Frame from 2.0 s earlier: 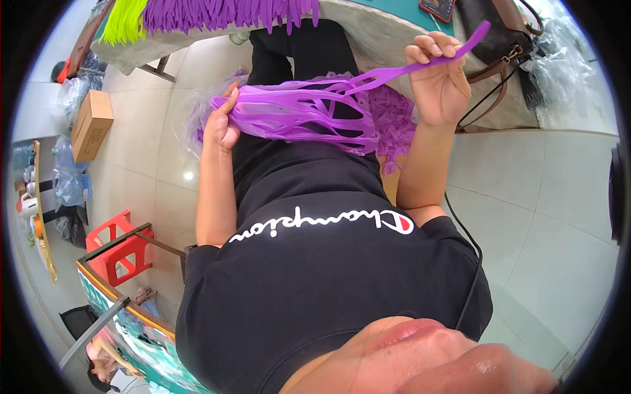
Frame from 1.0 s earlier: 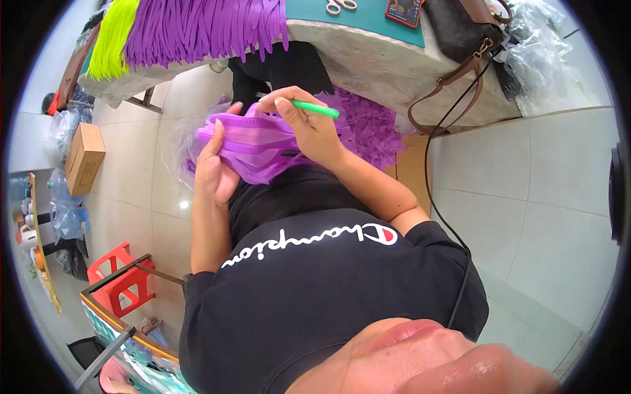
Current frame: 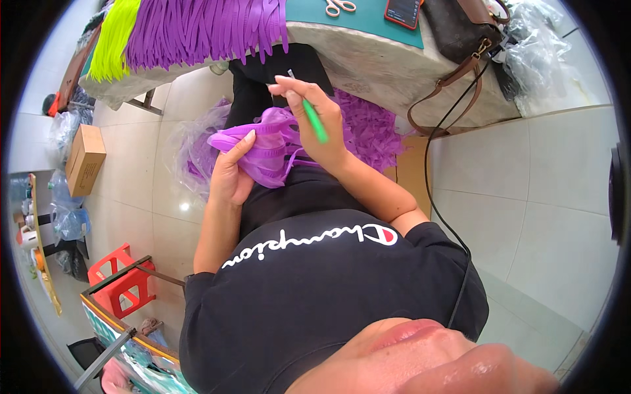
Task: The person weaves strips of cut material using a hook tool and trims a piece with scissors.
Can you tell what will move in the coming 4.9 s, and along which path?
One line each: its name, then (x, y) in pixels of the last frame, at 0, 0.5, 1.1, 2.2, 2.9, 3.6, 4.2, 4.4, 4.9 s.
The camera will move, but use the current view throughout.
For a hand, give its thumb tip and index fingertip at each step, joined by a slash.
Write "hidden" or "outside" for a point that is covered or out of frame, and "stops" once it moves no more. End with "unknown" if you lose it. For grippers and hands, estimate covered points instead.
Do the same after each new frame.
purple sheet of cut strips: (266, 148) (264, 154) (263, 155) (262, 157) (255, 151) (292, 153) (262, 158) (261, 159) (258, 154)
green-handled hook tool: (312, 116) (313, 114) (309, 116) (307, 108) (312, 116) (319, 32) (314, 137) (323, 141) (296, 152)
left hand: (250, 133)/(258, 125) (247, 131)/(251, 123) (248, 131)/(252, 124) (254, 137)/(254, 124) (260, 133)/(257, 119) (281, 195)/(281, 179) (245, 132)/(246, 128) stops
right hand: (287, 94)/(283, 79) (277, 116)/(276, 115) (274, 121)/(274, 119) (271, 123)/(271, 119) (275, 123)/(276, 118) (297, 39)/(293, 43) (276, 136)/(278, 131) (280, 141)/(282, 133) (276, 142)/(277, 135)

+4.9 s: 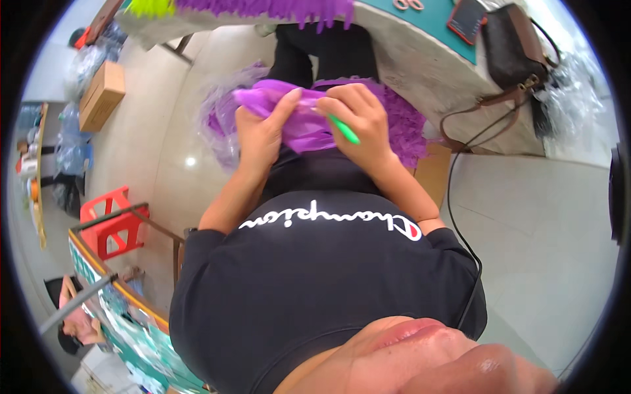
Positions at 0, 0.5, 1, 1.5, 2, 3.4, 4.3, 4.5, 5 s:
purple sheet of cut strips: (301, 118) (308, 124) (312, 117) (316, 118) (308, 119) (316, 117) (297, 113) (310, 112) (322, 118)
green-handled hook tool: (340, 126) (348, 116) (409, 119) (354, 78) (374, 92) (383, 53) (327, 120) (373, 94) (415, 113)
left hand: (295, 94)/(295, 94) (304, 108)/(302, 93) (283, 97)/(275, 72) (279, 94)/(290, 84) (291, 93)/(296, 81) (299, 93)/(299, 94) (291, 89)/(290, 93) (287, 86)/(287, 86) (285, 92)/(274, 71)
right hand: (322, 111)/(326, 104) (315, 103)/(336, 105) (373, 109)/(390, 113) (332, 58)/(340, 57) (354, 62)/(347, 68) (357, 56)/(354, 60) (318, 116)/(317, 108) (332, 88)/(332, 90) (386, 117)/(401, 111)

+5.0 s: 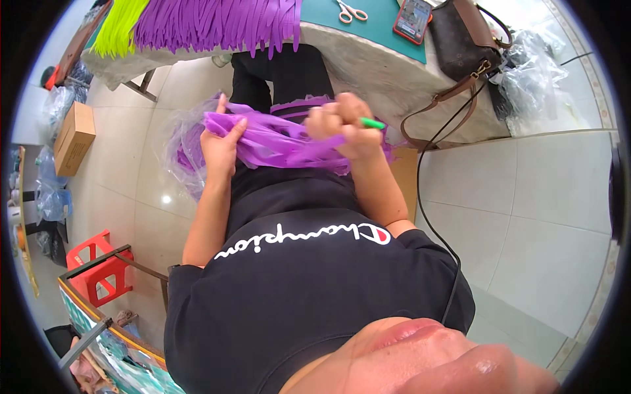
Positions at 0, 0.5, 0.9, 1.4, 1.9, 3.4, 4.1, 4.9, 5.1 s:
purple sheet of cut strips: (281, 141) (271, 140) (265, 146) (275, 139) (272, 146) (276, 143) (260, 143) (292, 140) (277, 143)
green-handled hook tool: (367, 122) (325, 96) (317, 115) (332, 75) (329, 74) (386, 125) (320, 115) (334, 53) (332, 59)
left hand: (245, 120)/(232, 101) (263, 128)/(258, 104) (265, 130)/(251, 103) (275, 148)/(271, 121) (253, 120)/(256, 123) (243, 122)/(221, 98) (260, 130)/(231, 94) (284, 176)/(292, 156) (262, 127)/(266, 124)
right hand: (339, 131)/(354, 123) (302, 87)/(290, 85) (291, 115)/(283, 119) (305, 74)/(301, 74) (303, 81)/(299, 88) (359, 137)/(368, 122) (291, 113)/(281, 121) (313, 48)/(306, 52) (310, 62)/(303, 71)

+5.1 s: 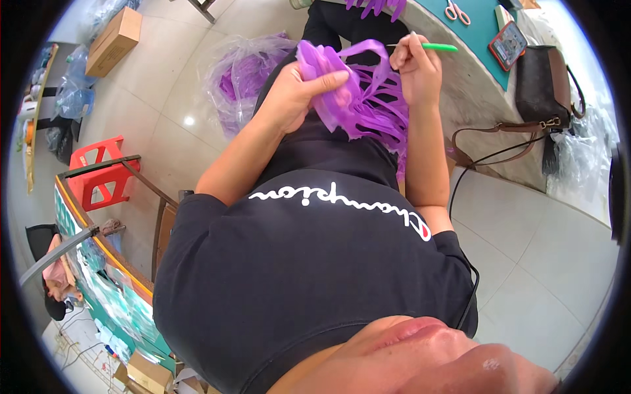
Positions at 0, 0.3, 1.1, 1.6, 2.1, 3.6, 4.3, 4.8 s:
purple sheet of cut strips: (350, 101) (331, 95) (333, 94) (335, 97) (358, 97) (339, 77) (364, 102) (336, 83)
green-handled hook tool: (432, 46) (382, 120) (388, 117) (395, 97) (443, 114) (410, 113) (428, 41) (385, 132)
left hand: (346, 78)/(348, 78) (336, 62)/(336, 65) (335, 62)/(332, 64) (333, 63)/(331, 64) (325, 76)/(323, 61) (345, 82)/(334, 31) (342, 143)/(356, 130) (335, 67)/(337, 65)
right hand: (410, 38)/(399, 44) (350, 95)/(355, 88) (351, 94)/(355, 91) (365, 86)/(365, 93) (410, 82)/(424, 92) (403, 79)/(366, 90) (420, 20)/(401, 35) (350, 101)/(353, 100)

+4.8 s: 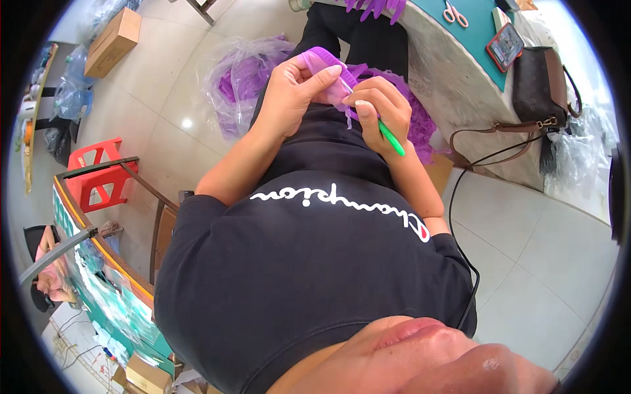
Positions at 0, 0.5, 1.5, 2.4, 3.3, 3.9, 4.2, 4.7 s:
purple sheet of cut strips: (335, 84) (340, 82) (350, 92) (350, 92) (376, 98) (427, 52) (477, 33) (395, 95)
green-handled hook tool: (385, 131) (382, 126) (409, 109) (498, 58) (416, 146) (507, 95) (481, 98) (466, 126)
left hand: (335, 67)/(337, 66) (339, 70)/(338, 72) (335, 80)/(336, 38) (247, 60)/(246, 54) (375, 116)/(389, 106) (440, 57)/(442, 49) unknown
right hand: (351, 101)/(353, 100) (352, 88)/(357, 94) (369, 91)/(391, 94) (491, 36)/(503, 47) (409, 126)/(405, 134) (504, 50)/(515, 75) (465, 66)/(479, 68) (457, 102)/(454, 98)

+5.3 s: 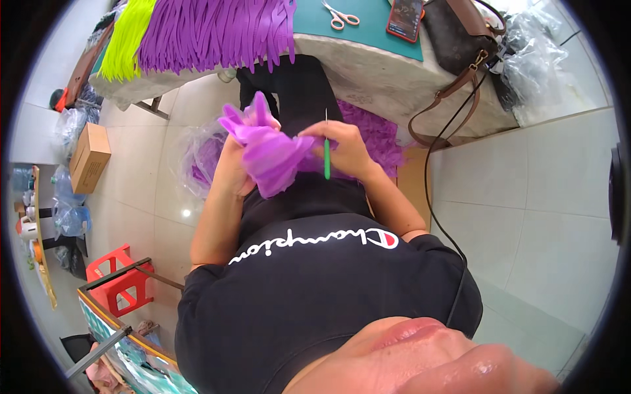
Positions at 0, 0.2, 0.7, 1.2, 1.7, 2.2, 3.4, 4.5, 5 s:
purple sheet of cut strips: (276, 156) (293, 198) (290, 146) (283, 140) (291, 155) (293, 154) (289, 155) (291, 154) (309, 156)
green-handled hook tool: (326, 153) (343, 174) (339, 116) (340, 126) (332, 140) (339, 146) (342, 134) (334, 141) (351, 62)
left hand: (263, 133)/(274, 121) (289, 209)/(313, 191) (256, 122)/(270, 115) (261, 123)/(259, 112) (296, 142)/(292, 125) (282, 134)/(280, 124) (284, 139)/(282, 130) (288, 141)/(286, 137) (309, 167)/(306, 165)
right hand: (311, 151)/(306, 133) (324, 181)/(316, 170) (314, 110)/(308, 104) (306, 115)/(308, 103) (297, 129)/(300, 117) (315, 129)/(314, 120) (310, 133)/(312, 129) (311, 128)/(311, 122) (343, 60)/(339, 60)

